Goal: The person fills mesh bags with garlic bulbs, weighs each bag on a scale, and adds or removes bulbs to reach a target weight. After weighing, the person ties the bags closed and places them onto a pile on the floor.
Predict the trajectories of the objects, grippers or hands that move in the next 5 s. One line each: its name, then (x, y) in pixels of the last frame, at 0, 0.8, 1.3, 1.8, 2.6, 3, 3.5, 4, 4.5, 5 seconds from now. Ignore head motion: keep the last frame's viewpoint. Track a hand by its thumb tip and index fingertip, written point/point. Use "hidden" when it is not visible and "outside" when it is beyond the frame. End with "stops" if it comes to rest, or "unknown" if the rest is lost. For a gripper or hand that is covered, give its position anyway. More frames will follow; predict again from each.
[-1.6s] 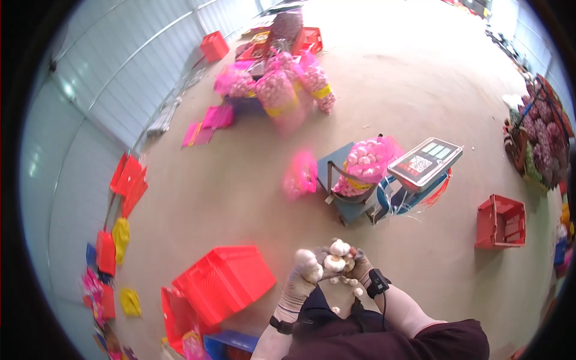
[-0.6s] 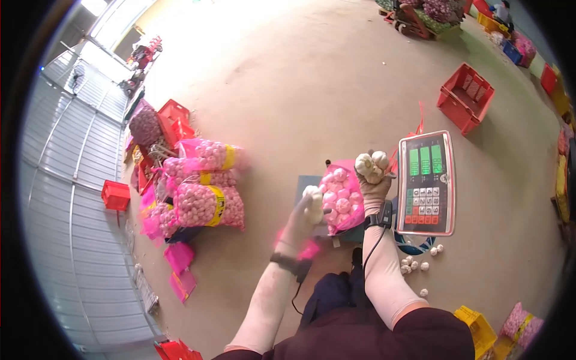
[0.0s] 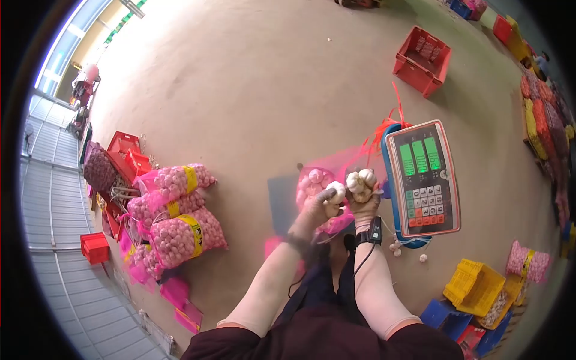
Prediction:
large pink mesh bag of garlic: (321, 193) (326, 199) (321, 200) (316, 199) (295, 198) stops
small handful of garlic bulbs: (334, 196) (283, 223) (313, 209) hidden hidden hidden hidden hidden hidden hidden
handful of garlic bulbs: (361, 184) (313, 203) hidden hidden hidden hidden hidden hidden hidden hidden
single garlic bulb: (423, 258) (423, 258) (423, 258) (423, 258) (423, 258) (423, 258) (423, 258) (406, 257) (406, 262) (393, 264)
left hand: (329, 189)/(337, 191) (278, 226)/(290, 224) (257, 224)/(272, 222) (267, 232)/(274, 229) (385, 265)/(384, 265) (396, 258)/(394, 259) (398, 253)/(396, 254) (422, 249)/(417, 245) (413, 244)/(416, 254) (402, 251)/(402, 253)
right hand: (382, 181)/(369, 179) (282, 248)/(278, 222) (333, 213)/(321, 212) (393, 280)/(391, 281) (432, 299)/(430, 299) (437, 270)/(435, 270) (429, 248)/(434, 239) (415, 257)/(414, 254) (420, 255)/(418, 249) (427, 249)/(427, 248)

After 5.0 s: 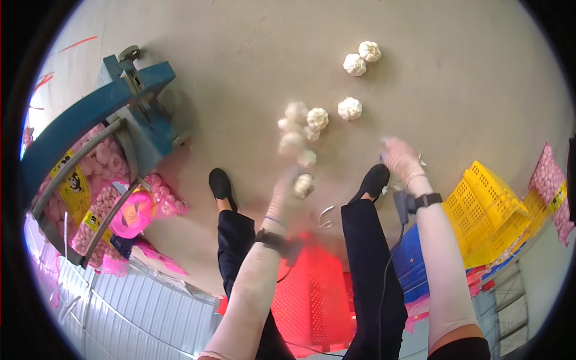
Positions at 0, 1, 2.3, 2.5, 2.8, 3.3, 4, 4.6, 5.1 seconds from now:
large pink mesh bag of garlic: (79, 180) (79, 180) (79, 180) (79, 180) (79, 180) (79, 180) (78, 168) (71, 173) (70, 189)
handful of garlic bulbs: (358, 67) (309, 135) outside outside hidden hidden hidden hidden hidden
left hand: (299, 172)/(303, 173) (303, 148)/(290, 142) outside/(176, 359) outside unknown
right hand: (383, 153)/(386, 146) (328, 127)/(325, 131) outside unknown

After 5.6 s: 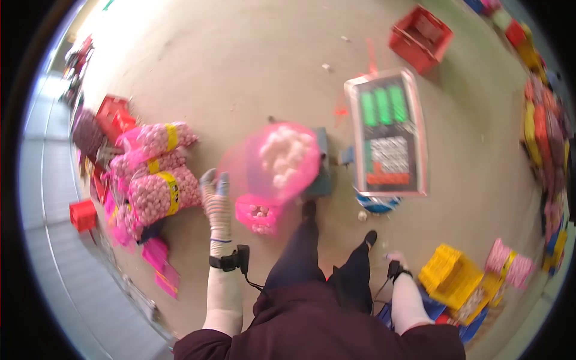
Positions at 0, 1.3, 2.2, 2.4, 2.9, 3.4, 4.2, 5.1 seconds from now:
large pink mesh bag of garlic: (283, 160) (278, 160) (278, 160) (278, 160) (278, 160) (278, 160) (303, 146) (292, 150)
handful of garlic bulbs: hidden (374, 207) (374, 216) (378, 219) (347, 258) (271, 155) (265, 155) hidden
left hand: (223, 177)/(214, 171) (371, 208)/(364, 208) (366, 211)/(370, 216) (368, 216)/(372, 220) (319, 264)/(325, 243) (259, 142)/(272, 147) (239, 165)/(236, 165) (190, 209)/(201, 211)
right hand: (386, 258)/(383, 258) (370, 210)/(371, 204) (374, 216)/(372, 213) (373, 225)/(374, 218) (339, 272)/(338, 261) (276, 144)/(271, 137) (265, 201)/(266, 188) (354, 273)/(361, 274)

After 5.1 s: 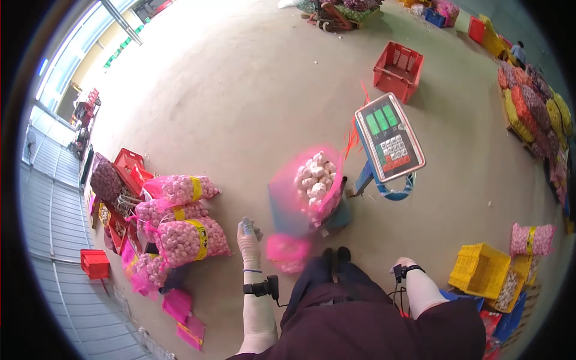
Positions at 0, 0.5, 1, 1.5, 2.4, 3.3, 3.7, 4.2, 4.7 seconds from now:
large pink mesh bag of garlic: (315, 183) (337, 183) stops
small, nearly empty pink mesh bag: (288, 252) (288, 252) (285, 249) (288, 259) (298, 269) (297, 273) (281, 266) (285, 261) (285, 261)
handful of garlic bulbs: hidden hidden hidden hidden hidden hidden (290, 273) (254, 262) (272, 195)
left hand: (245, 218)/(253, 223) (239, 249)/(242, 254) (275, 259)/(278, 259) (284, 259)/(285, 259) (298, 280)/(297, 274) (300, 282)/(300, 282) (285, 271)/(289, 273) (251, 264)/(254, 262) (270, 208)/(267, 193)
right hand: (390, 270)/(396, 271) (336, 267)/(335, 268) (289, 247)/(287, 247) (292, 261)/(294, 260) (299, 267)/(300, 267) (303, 270)/(303, 270) (285, 263)/(285, 264) (253, 259)/(253, 253) (269, 202)/(275, 184)

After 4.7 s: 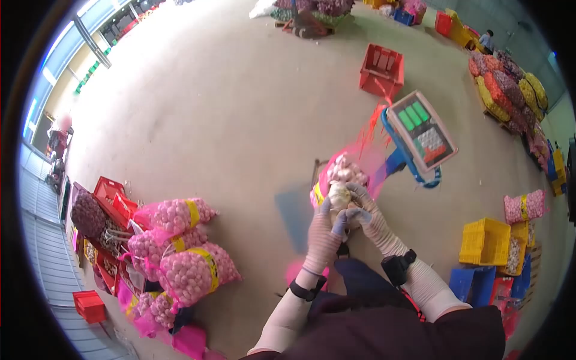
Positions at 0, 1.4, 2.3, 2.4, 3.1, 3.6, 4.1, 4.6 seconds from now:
large pink mesh bag of garlic: (342, 180) (342, 184) (312, 211) (311, 209) (335, 209) (329, 216) (332, 221) (321, 220)
handful of garlic bulbs: (341, 200) (359, 165) hidden hidden hidden hidden hidden hidden
left hand: (341, 215)/(330, 200) (332, 189)/(331, 188) (290, 206)/(290, 206) (286, 208)/(286, 208) (327, 197)/(328, 196) (329, 190)/(330, 190) (338, 194)/(338, 193) (324, 197)/(324, 196)
right hand: (347, 208)/(345, 188) (366, 188)/(366, 190) (352, 220)/(350, 224) (363, 200)/(363, 204) (366, 177)/(365, 177) (362, 182)/(361, 185) (359, 191)/(358, 192) (373, 179)/(364, 185)

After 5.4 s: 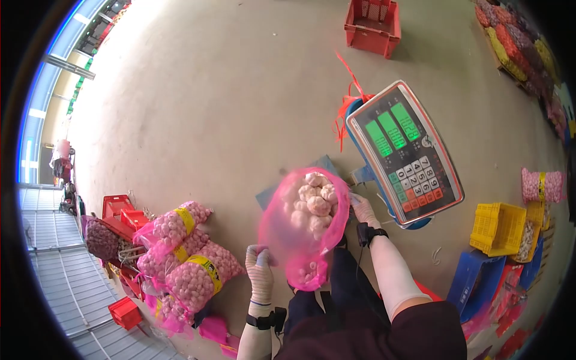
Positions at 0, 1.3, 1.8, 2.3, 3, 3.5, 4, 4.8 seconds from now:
large pink mesh bag of garlic: (308, 207) (319, 204) (313, 199) (303, 212) (281, 221) (238, 234) (236, 236) (258, 233)
left hand: (266, 251)/(266, 250) (269, 247)/(263, 243) (286, 178)/(281, 171) (246, 208)/(241, 215) (234, 233)/(231, 237) (207, 233)/(205, 236) (209, 239)/(208, 243) (222, 227)/(221, 231)

